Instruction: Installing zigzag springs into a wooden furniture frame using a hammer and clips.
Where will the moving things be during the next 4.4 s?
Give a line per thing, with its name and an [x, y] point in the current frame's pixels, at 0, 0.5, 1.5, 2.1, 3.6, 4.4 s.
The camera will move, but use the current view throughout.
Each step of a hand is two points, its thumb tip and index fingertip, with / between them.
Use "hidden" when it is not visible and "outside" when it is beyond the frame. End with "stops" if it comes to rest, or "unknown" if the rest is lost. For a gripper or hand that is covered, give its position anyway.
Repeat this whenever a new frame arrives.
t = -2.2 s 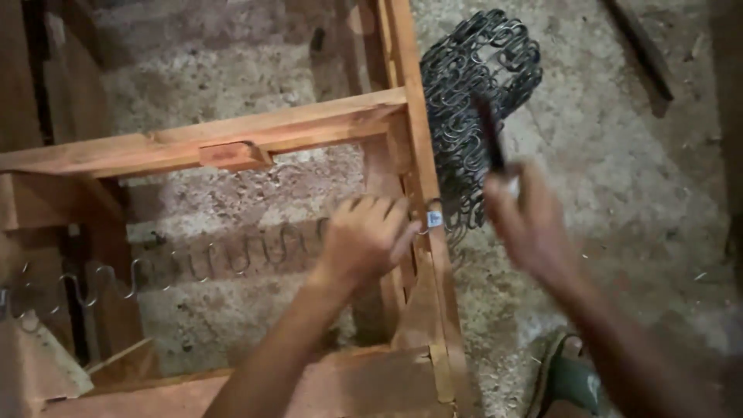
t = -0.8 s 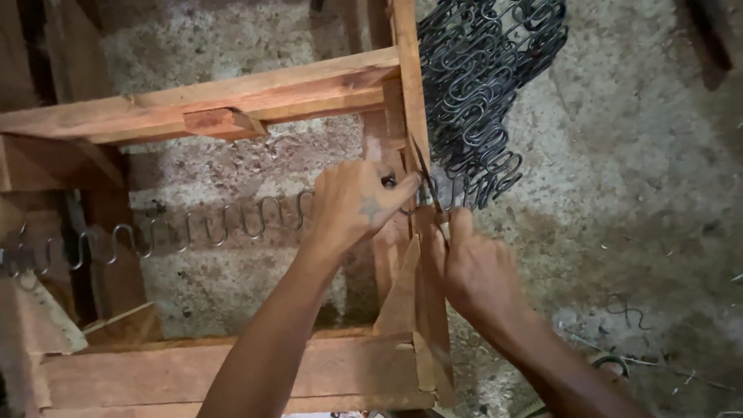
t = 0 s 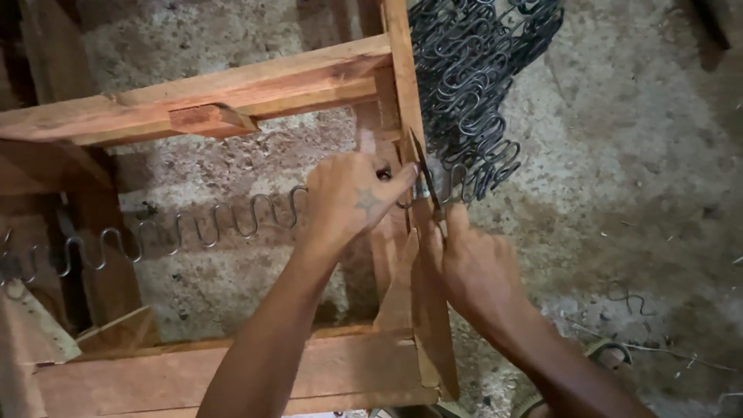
metal hand file: [432, 192] [433, 183] [446, 201] [438, 199] [431, 185] [435, 196]
right hand: [429, 224]/[454, 227] [436, 218]/[458, 218] [451, 225]/[469, 214] [449, 225]/[467, 217] [441, 218]/[464, 217] [448, 223]/[465, 219]

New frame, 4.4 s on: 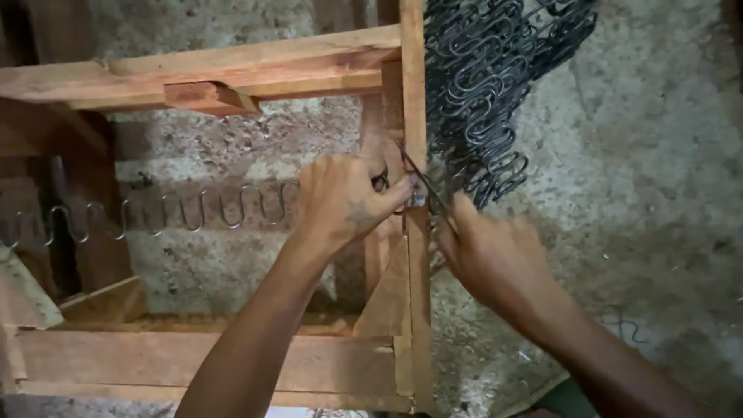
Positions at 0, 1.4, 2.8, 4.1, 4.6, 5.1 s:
metal hand file: [437, 197] [444, 202] [453, 212] [436, 186] [431, 184] [456, 210]
left hand: [410, 181]/[375, 185] [398, 170]/[380, 179] [391, 172]/[375, 178] stops

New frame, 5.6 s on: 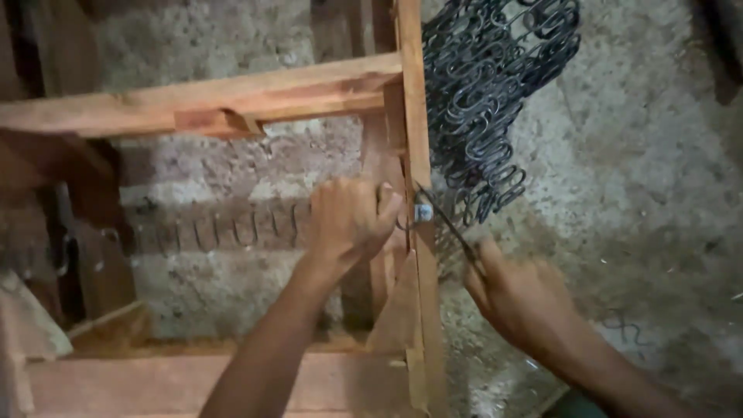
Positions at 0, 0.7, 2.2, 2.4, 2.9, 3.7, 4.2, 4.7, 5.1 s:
metal hand file: [460, 239] [448, 216] [458, 235] [437, 204] [447, 225] [449, 242] [446, 210] [429, 199] [431, 199]
left hand: [392, 189]/[376, 202] [407, 200]/[384, 206] [394, 197]/[386, 197] [394, 196]/[382, 196] [390, 195]/[382, 195] [380, 190]/[370, 179] [416, 197]/[382, 207] [402, 197]/[387, 199] [399, 194]/[382, 198]
right hand: [460, 255]/[479, 249] [453, 248]/[464, 221] [460, 252]/[480, 251] [447, 234]/[469, 234] [457, 245]/[473, 237] [455, 267]/[478, 263] [453, 246]/[464, 223] [437, 233]/[455, 228] [437, 232]/[454, 227]

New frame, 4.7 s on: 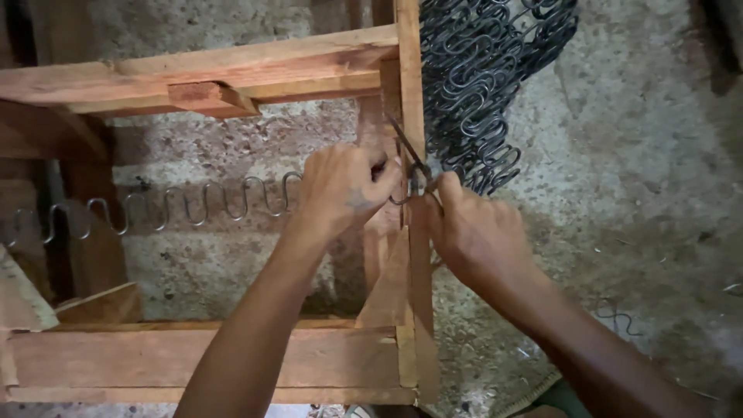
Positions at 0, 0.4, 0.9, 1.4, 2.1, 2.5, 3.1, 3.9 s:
metal hand file: [423, 170] [425, 170] [423, 165] [429, 183] [423, 172] [441, 206] [449, 209] [451, 211]
left hand: [395, 167]/[380, 171] [392, 164]/[375, 170] [393, 163]/[374, 168] [387, 157]/[371, 166] [382, 155]/[366, 171] [381, 154]/[368, 155] [363, 152]/[344, 173] [359, 150]/[343, 176]
right hand: [430, 204]/[448, 200] [430, 203]/[448, 199] [431, 206]/[448, 201] [432, 213]/[450, 210] [427, 208]/[442, 198] [437, 214]/[453, 207] [446, 224]/[459, 214] [442, 219]/[458, 210]

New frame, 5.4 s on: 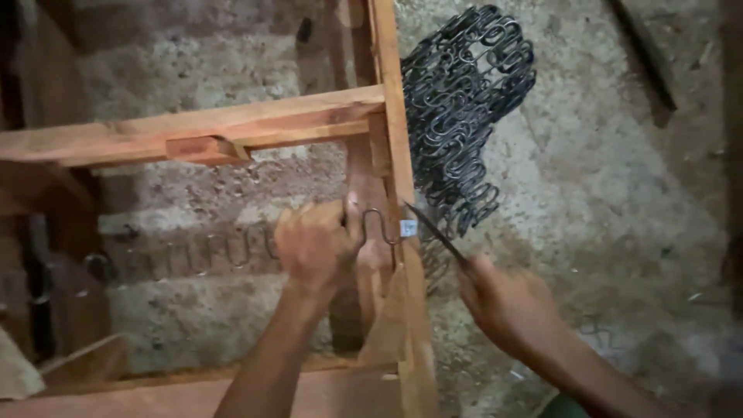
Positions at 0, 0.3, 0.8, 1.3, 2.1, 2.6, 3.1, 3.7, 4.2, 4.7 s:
metal hand file: [453, 251] [442, 241] [446, 245] [469, 226] [439, 241] [420, 218] [419, 210] [415, 208] [421, 216] [434, 241]
right hand: [448, 274]/[452, 251] [442, 263]/[449, 244] [452, 275]/[465, 261] [473, 264]/[480, 238] [439, 265]/[450, 244] [433, 253]/[449, 249] [431, 249]/[447, 246] [425, 240]/[439, 237] [432, 254]/[449, 249] [434, 267]/[448, 260]

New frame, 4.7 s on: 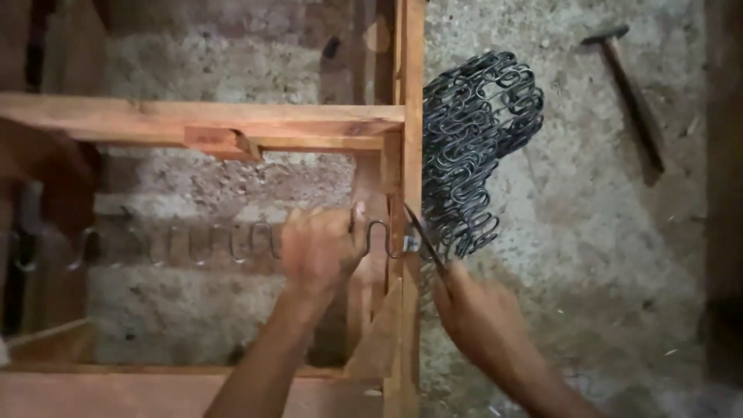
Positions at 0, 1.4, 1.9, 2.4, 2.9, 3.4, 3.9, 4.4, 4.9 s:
metal hand file: [434, 255] [420, 227] [418, 229] [421, 234] [428, 246] [430, 253] [436, 265] [432, 256] [432, 256]
right hand: [432, 280]/[447, 274] [427, 264]/[438, 256] [430, 269]/[443, 255] [430, 267]/[445, 264] [431, 273]/[444, 266] [429, 271]/[443, 267] [429, 276]/[443, 268] [426, 270]/[440, 255] [430, 267]/[445, 260]

